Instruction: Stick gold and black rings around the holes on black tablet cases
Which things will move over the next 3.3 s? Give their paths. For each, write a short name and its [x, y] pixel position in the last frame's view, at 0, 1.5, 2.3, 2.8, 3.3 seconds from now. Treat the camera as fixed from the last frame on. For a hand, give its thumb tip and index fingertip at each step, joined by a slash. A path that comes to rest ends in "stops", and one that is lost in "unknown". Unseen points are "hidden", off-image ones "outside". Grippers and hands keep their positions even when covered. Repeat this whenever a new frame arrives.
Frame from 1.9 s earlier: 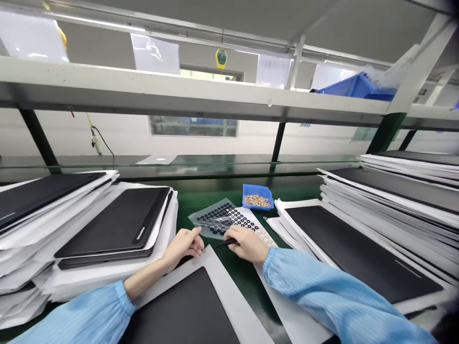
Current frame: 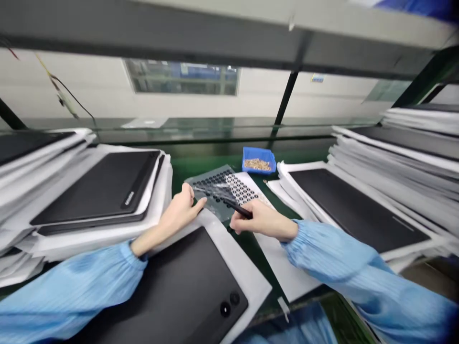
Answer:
black tweezers: [237, 207] [252, 251] hidden hidden [390, 283]
black tablet case on white foam sheet: [169, 291] [158, 317] [224, 267] [151, 218] [103, 185]
left hand: [206, 204]/[194, 205] [197, 223]/[188, 225] [196, 216]/[173, 234] unknown
right hand: [232, 227]/[234, 234] [242, 256]/[252, 262] unknown

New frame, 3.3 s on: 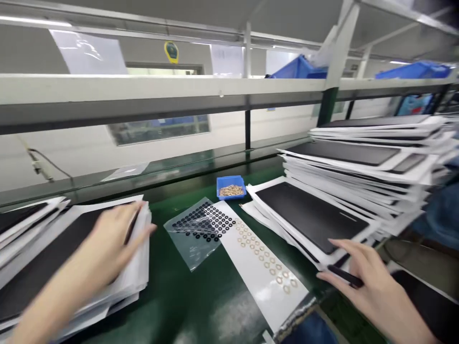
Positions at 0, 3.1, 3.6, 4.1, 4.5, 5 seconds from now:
black tweezers: [346, 276] [295, 241] [259, 223] [260, 224] [251, 273] [254, 275]
black tablet case on white foam sheet: [310, 214] hidden [154, 320] stops
stack of black tablet cases and foam sheets: [306, 226] hidden [161, 328] stops
gold adhesive ring: hidden hidden hidden [245, 240] [225, 317] [227, 318]
right hand: [326, 267]/[329, 242] [288, 222]/[281, 251] [248, 223]/[255, 227] [251, 222]/[257, 230] [237, 266]/[246, 282] [240, 269]/[248, 284]

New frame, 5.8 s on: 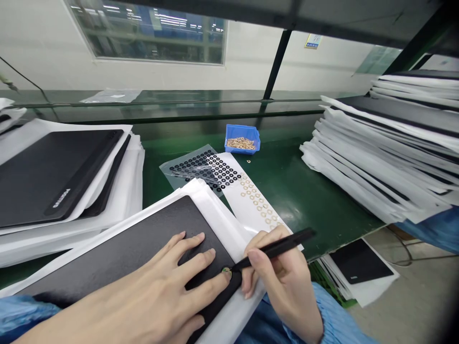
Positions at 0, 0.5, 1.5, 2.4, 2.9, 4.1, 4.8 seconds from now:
black tweezers: [274, 249] [287, 258] [317, 245] [218, 151] [206, 153] [256, 163] [195, 159]
small blue bin of ring scraps: [242, 140] [242, 140] [242, 140] [242, 140] [242, 140] [254, 148] [256, 149]
gold adhesive ring: [227, 273] [230, 271] [246, 262] hidden hidden hidden hidden
left hand: [188, 299]/[229, 282] [198, 296]/[231, 272] [199, 248]/[208, 207] [202, 193]/[201, 201] [193, 185]/[190, 194] [184, 180]/[176, 180] [176, 171]/[171, 167]
right hand: [253, 245]/[256, 259] [265, 254]/[264, 263] [287, 237]/[288, 244] [212, 152]/[212, 152] [198, 159]/[197, 154] [259, 162]/[255, 160] [187, 163]/[188, 158]

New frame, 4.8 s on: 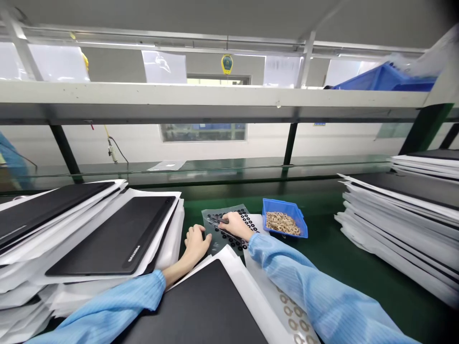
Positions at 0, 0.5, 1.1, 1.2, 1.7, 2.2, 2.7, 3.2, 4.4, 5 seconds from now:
black tweezers: [224, 222] [218, 217] [213, 216] [211, 216] [210, 217] [209, 223] [215, 212] [272, 319] [328, 319] outside
right hand: [218, 225]/[218, 220] [212, 222]/[212, 218] [206, 222]/[206, 219] [205, 222]/[206, 219] [206, 220]/[206, 215] [204, 226]/[203, 222] [209, 222]/[209, 219] [272, 334]/[276, 342] [293, 292]/outside [277, 342]/outside

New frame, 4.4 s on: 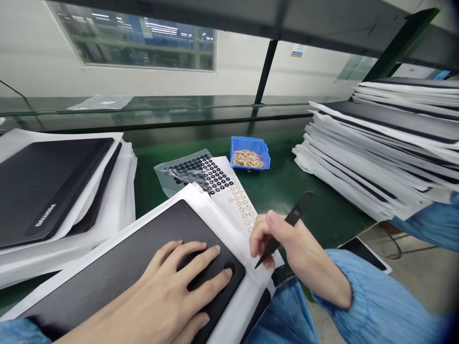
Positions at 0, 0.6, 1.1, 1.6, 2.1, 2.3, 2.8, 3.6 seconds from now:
black tweezers: [284, 229] [273, 247] [271, 249] [269, 246] [261, 235] [262, 236] [260, 186] [175, 158]
left hand: [192, 295]/[231, 276] [188, 302]/[233, 278] [189, 305]/[233, 283] [195, 304]/[235, 279] [191, 303]/[233, 281] [191, 303]/[233, 282] [198, 303]/[229, 265] [198, 274]/[205, 218]
right hand: [256, 216]/[254, 255] [237, 253]/[243, 261] [236, 256]/[246, 265] [236, 258]/[245, 263] [230, 254]/[236, 254] [230, 253]/[237, 257] [235, 194]/[243, 203] [163, 169]/[169, 173]

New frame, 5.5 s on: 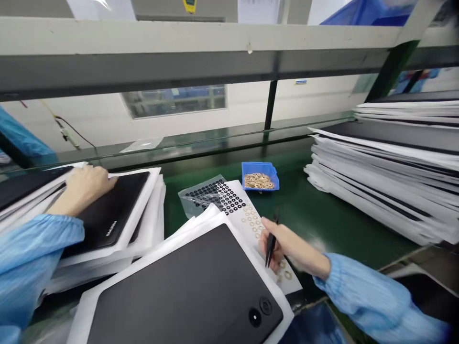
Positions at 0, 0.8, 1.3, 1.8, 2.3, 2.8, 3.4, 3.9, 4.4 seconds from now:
black tweezers: [272, 243] [266, 195] [263, 198] [279, 244] [298, 270] [300, 271] [325, 296] [327, 299] [329, 306]
black tablet case on white foam sheet: [100, 215] [145, 202] stops
gold adhesive ring: hidden hidden hidden [259, 282] [267, 303] [268, 304] [267, 301] stops
left hand: [135, 172]/[129, 177] [248, 220]/[249, 221] [246, 220]/[244, 223] [244, 215]/[244, 224] [235, 342]/[269, 328] [239, 341]/[268, 327] [248, 330]/[270, 310] [249, 316]/[267, 305] [252, 328]/[259, 300]
right hand: [258, 213]/[266, 250] [253, 197]/[259, 201] [251, 199]/[258, 204] [265, 233]/[271, 250] [281, 261]/[285, 279] [280, 265]/[286, 283] [289, 292]/[291, 297] [291, 293]/[294, 296] [289, 297]/[292, 302]

